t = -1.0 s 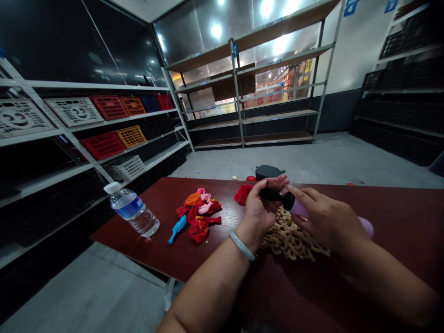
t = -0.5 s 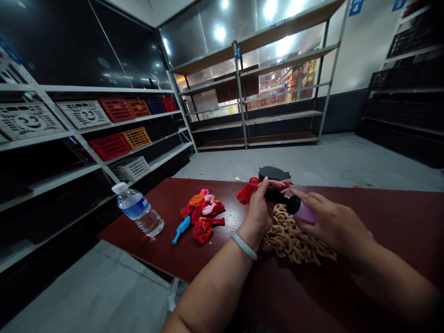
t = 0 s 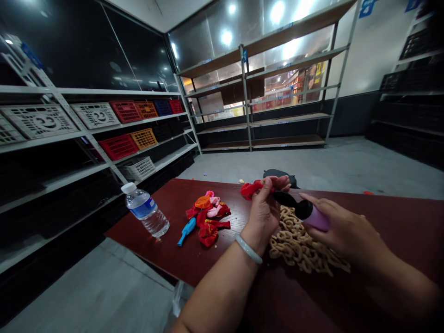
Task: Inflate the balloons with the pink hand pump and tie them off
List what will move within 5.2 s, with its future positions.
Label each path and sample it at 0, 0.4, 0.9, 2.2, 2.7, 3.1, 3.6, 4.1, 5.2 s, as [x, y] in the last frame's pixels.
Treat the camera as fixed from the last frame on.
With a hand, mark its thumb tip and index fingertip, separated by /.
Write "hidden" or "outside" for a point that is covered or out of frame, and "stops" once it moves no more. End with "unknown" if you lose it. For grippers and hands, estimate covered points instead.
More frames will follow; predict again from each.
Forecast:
red printed balloon: [250, 190] [247, 185] [245, 185] [214, 185] [246, 190] [222, 184] [231, 190] [217, 183] [206, 181]
left hand: [268, 179]/[274, 179] [258, 176]/[266, 177] [257, 177]/[264, 180] [231, 174]/[238, 191] [271, 187]/[279, 202] [246, 178]/[250, 193] [258, 182]/[264, 199] [243, 175]/[248, 191] [236, 172]/[242, 189]
right hand: [307, 222]/[301, 193] [309, 221]/[303, 193] [309, 222]/[301, 194] [315, 224]/[306, 200] [306, 225]/[296, 200] unknown

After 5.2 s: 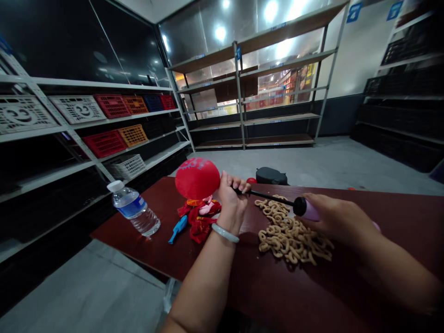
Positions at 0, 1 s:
red printed balloon: [197, 179] [206, 180]
left hand: [227, 169]/[233, 186] [235, 173]/[243, 189]

